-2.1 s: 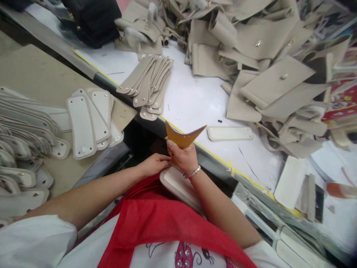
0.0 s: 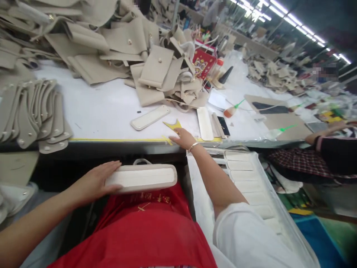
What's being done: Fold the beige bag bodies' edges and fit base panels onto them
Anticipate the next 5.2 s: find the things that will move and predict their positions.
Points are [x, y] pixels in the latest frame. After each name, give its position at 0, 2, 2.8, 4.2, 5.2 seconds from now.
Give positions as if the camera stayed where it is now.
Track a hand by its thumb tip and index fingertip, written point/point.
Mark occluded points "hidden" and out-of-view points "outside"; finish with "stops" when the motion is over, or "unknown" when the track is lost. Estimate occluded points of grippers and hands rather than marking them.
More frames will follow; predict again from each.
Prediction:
beige bag body with handle: [142, 178] [148, 170] [140, 177] [142, 163] [142, 163]
beige studded base panel: hidden outside [39, 210] [150, 170] [150, 170]
left hand: [120, 184]/[120, 163] [7, 221]/outside outside/[23, 200] [124, 170]/[122, 172] [125, 171]/[123, 171]
right hand: [169, 139]/[173, 131] [146, 181]/[139, 162] [136, 179]/[145, 152] [176, 170]/[179, 178] [175, 170]/[179, 178]

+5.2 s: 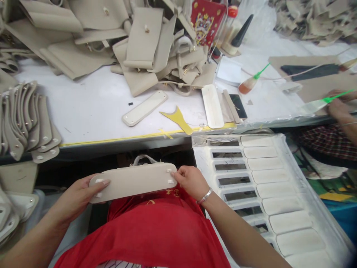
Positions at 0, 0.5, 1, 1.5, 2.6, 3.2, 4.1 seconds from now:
beige bag body with handle: [142, 162] [142, 162] [142, 162] [142, 162] [142, 162] [142, 188] [141, 190]
beige studded base panel: [134, 182] [136, 180] [130, 181] [130, 182] [129, 182] [120, 183] [124, 179]
left hand: [110, 180]/[114, 177] [93, 182]/[93, 190] [83, 182]/[85, 189] [85, 181]/[86, 189] [87, 184]/[87, 191] [91, 185]/[87, 193] [90, 183]/[90, 190]
right hand: [172, 173]/[178, 181] [167, 172]/[176, 182] [163, 173]/[173, 183] [163, 174]/[173, 183] [160, 175]/[171, 184] [130, 195]/[131, 170] [124, 196]/[120, 170]

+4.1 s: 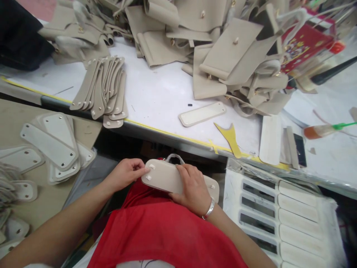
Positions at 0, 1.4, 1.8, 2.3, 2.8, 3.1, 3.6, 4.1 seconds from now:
beige bag body with handle: [170, 189] [173, 164] [173, 160] stops
right hand: [172, 194]/[175, 168] [159, 190]/[164, 165] [155, 187]/[161, 163] [149, 183]/[154, 159] [145, 183]/[149, 159] [143, 182]/[149, 161] stops

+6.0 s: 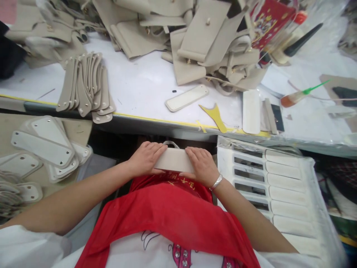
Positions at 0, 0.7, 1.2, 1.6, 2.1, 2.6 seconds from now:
left hand: [165, 172]/[168, 148] [165, 173]/[174, 153] [150, 154]/[151, 145] [150, 155]/[151, 146] [153, 165]/[150, 142] [149, 162]/[149, 145]
right hand: [182, 172]/[186, 150] [182, 175]/[179, 155] [186, 157]/[185, 150] [155, 153]/[159, 148] [186, 167]/[190, 152] [185, 162]/[188, 151]

